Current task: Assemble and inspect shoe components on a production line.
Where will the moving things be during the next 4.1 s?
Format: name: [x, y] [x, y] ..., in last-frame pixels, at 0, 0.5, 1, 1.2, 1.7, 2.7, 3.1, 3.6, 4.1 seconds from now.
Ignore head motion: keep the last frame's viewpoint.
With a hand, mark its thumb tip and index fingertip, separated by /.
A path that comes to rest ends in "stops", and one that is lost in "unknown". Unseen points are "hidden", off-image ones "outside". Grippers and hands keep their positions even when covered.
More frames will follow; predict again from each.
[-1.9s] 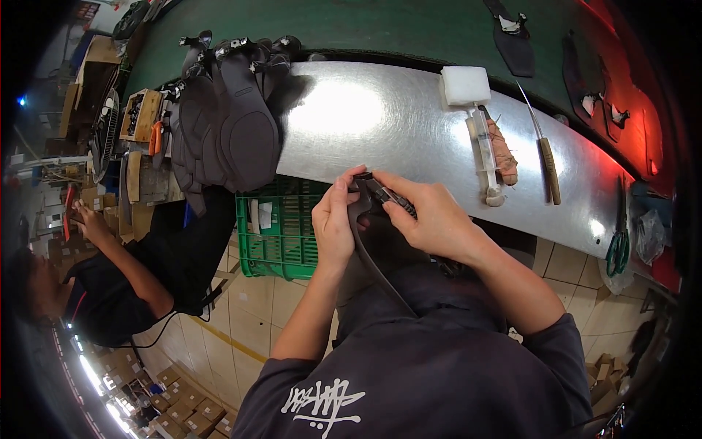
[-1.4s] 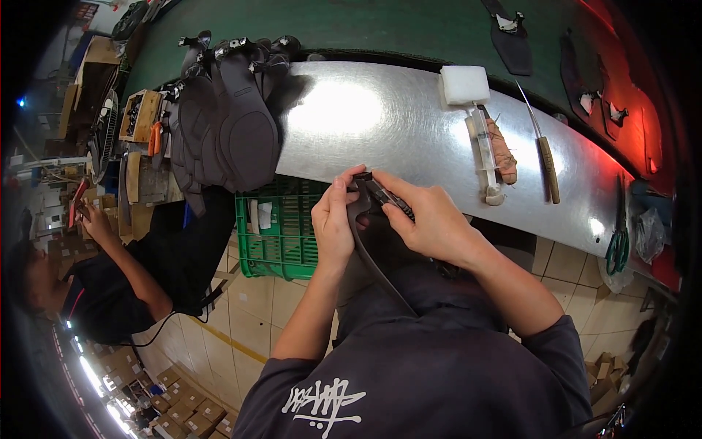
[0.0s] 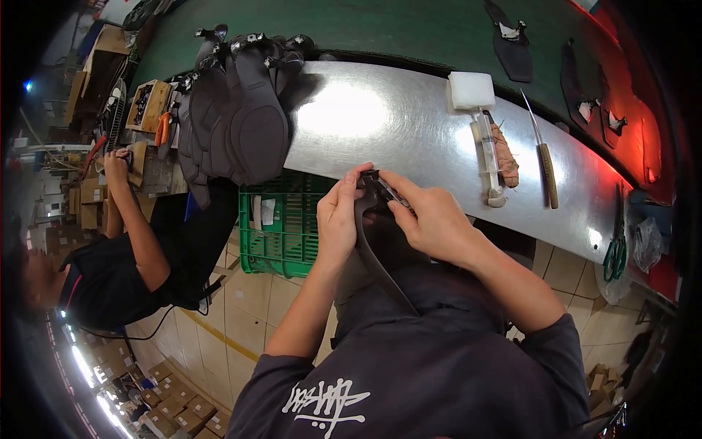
silver and black utility knife: [397, 199] [402, 198] [399, 197] [393, 191] [397, 190] [398, 191] [396, 190] [394, 187] [393, 184]

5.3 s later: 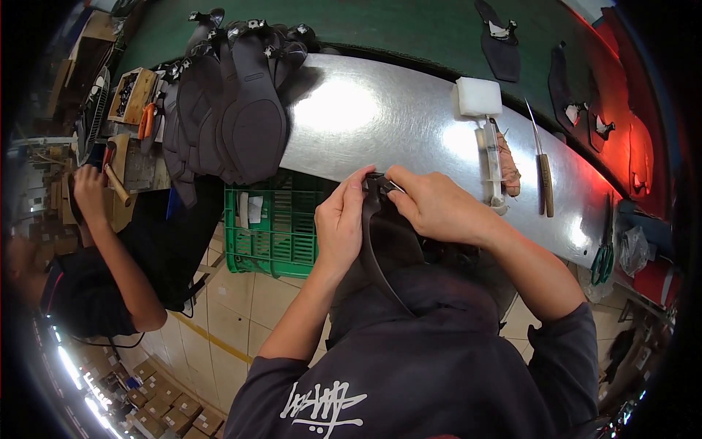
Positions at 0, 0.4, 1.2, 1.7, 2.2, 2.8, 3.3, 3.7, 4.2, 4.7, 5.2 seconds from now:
black shoe sole with heel tip: [371, 259] [368, 259] [368, 257] [356, 260] [347, 266] [370, 250] [401, 267] [403, 268] [390, 270] [387, 269] [408, 266]
silver and black utility knife: [397, 188] [393, 189] hidden hidden hidden [572, 208] stops
left hand: [353, 181]/[369, 173] [350, 180]/[369, 173] [349, 175]/[367, 169] [361, 177]/[365, 168] [352, 197]/[356, 179] [335, 185]/[338, 160] [377, 203]/[377, 175] [386, 210]/[389, 183] [382, 205]/[388, 188] [374, 194]/[387, 191] [388, 196]/[386, 168]
right hand: [394, 196]/[394, 181] [390, 201]/[393, 187] [388, 205]/[391, 191] [395, 204]/[394, 192] [535, 171]/[538, 129] [521, 194]/[518, 171] [403, 202]/[394, 205] [406, 211]/[409, 216] [413, 216]/[408, 210] [415, 214]/[414, 206] [427, 210]/[428, 203]

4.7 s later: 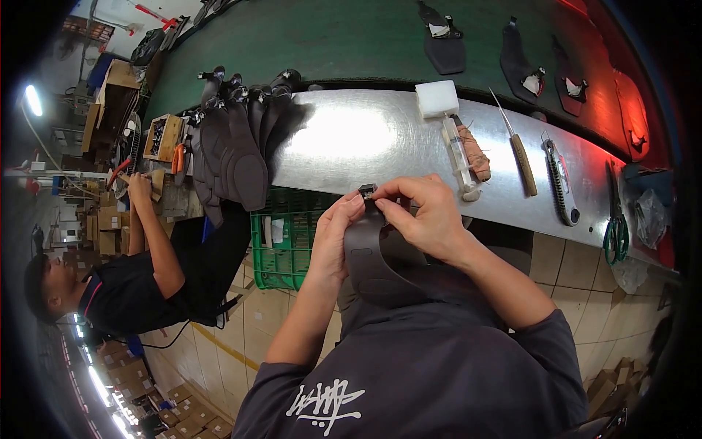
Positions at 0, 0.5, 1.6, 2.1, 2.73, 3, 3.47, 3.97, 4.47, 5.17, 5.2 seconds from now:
black shoe sole with heel tip: [369, 259] [381, 252] [396, 252] [391, 249] [378, 238] [382, 248] [393, 240] [404, 249] [402, 253] stops
green-handled scissors: [616, 221] [616, 221] [616, 221] [616, 221] [616, 221] [612, 214] [626, 227] [496, 232] [500, 239] [501, 256] [501, 256]
left hand: [352, 196]/[367, 195] [358, 195]/[357, 174] [365, 187]/[358, 162] [362, 186]/[360, 165] [380, 160]/[392, 155] [380, 178]/[390, 163] [393, 181]/[405, 166] [416, 193]/[431, 176] [423, 196]/[438, 189] [422, 194]/[439, 198] [422, 193]/[439, 198]
right hand: [383, 206]/[381, 200] [387, 200]/[387, 195] [382, 186]/[388, 185] [475, 170]/[474, 175] [627, 247]/[630, 245] [610, 247]/[620, 233] [602, 251]/[607, 239] [503, 269]/[520, 229] [502, 278]/[517, 241] [502, 287]/[495, 271] [502, 287]/[495, 271]

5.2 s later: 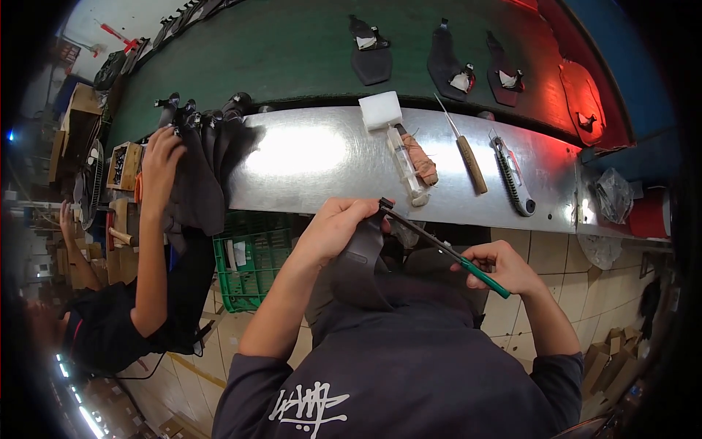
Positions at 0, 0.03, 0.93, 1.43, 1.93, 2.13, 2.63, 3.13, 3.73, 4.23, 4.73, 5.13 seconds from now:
black shoe sole with heel tip: [355, 264] [355, 265] [357, 263] [355, 261] [353, 260] [353, 258] [354, 253] [353, 254] [361, 251] [361, 249] [359, 260] [342, 265]
green-handled scissors: [455, 256] [455, 256] [453, 255] [516, 230] [573, 182] stops
left hand: [373, 205]/[390, 207] [372, 205]/[390, 207] [373, 203]/[390, 205] [367, 203]/[386, 205] [369, 205]/[382, 203] [366, 204]/[380, 200] [356, 205]/[381, 199] [367, 250]/[358, 210] [384, 262]/[360, 196] [384, 255]/[357, 195] [354, 226]/[361, 196] [344, 218]/[353, 195]
right hand: [465, 285]/[456, 271] [465, 285]/[456, 271] [459, 290]/[463, 269] [503, 262]/[504, 244] [567, 196]/[580, 192] [565, 193]/[581, 192] [542, 188]/[543, 177] [375, 223]/[369, 209] [370, 219]/[371, 213] [366, 226]/[373, 219] [369, 231]/[368, 223] [376, 235]/[362, 222]

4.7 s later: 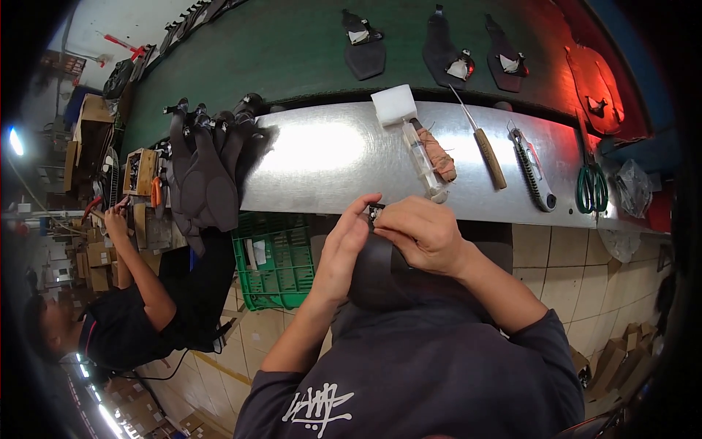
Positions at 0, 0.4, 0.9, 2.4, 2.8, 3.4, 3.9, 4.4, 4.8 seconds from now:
black shoe sole with heel tip: [375, 261] [358, 265] [373, 266] [387, 263] [396, 268] [349, 252] [529, 169] [593, 178] [563, 171]
left hand: [369, 227]/[377, 195] [360, 218]/[368, 194] [369, 219]/[370, 180] [377, 215]/[377, 180] [378, 218]/[376, 183] [323, 193]/[334, 164] [320, 142]/[310, 103] [316, 149]/[319, 138] [322, 157]/[325, 147]
right hand: [385, 231]/[384, 223] [392, 235]/[378, 223] [376, 207]/[369, 185] [383, 201]/[373, 185] [383, 203]/[373, 187] [401, 222]/[387, 223] [571, 221]/[574, 185] [615, 213]/[613, 195] [586, 201]/[594, 191]

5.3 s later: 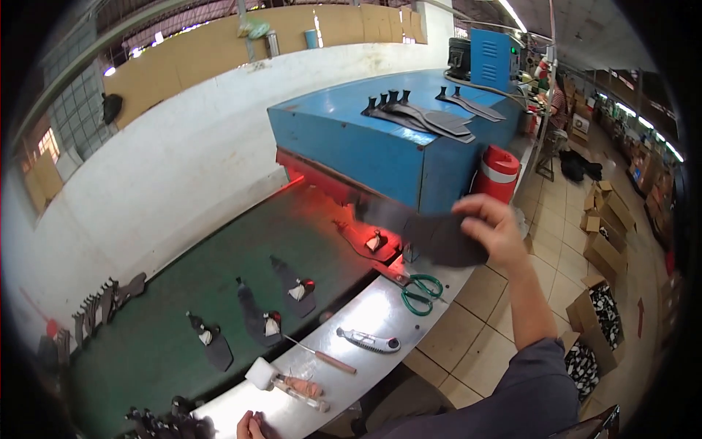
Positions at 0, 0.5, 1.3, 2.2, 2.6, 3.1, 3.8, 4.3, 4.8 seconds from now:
black shoe sole with heel tip: [422, 230] [425, 254] [407, 298] stops
black shoe sole with narrow tip: [212, 342] [212, 342] [212, 342] [201, 330] [300, 398] [324, 427] [326, 431] [333, 432] [334, 436]
chrome and white shoe heel: [208, 336] [208, 336] [208, 336] [188, 328] [286, 431] outside outside outside outside
left hand: [253, 419]/[249, 411] [251, 412]/[250, 406] [208, 333]/[197, 335] [198, 339]/[193, 336] outside/[274, 429] outside/[280, 434] outside/[286, 436] outside outside
right hand: [465, 227]/[459, 208] [458, 249]/[449, 238] [411, 312]/[405, 303] [366, 356]/[355, 351] [297, 412]/[284, 395] outside/[309, 420] [335, 438]/[312, 426] [337, 435]/[310, 428] outside/[311, 434]

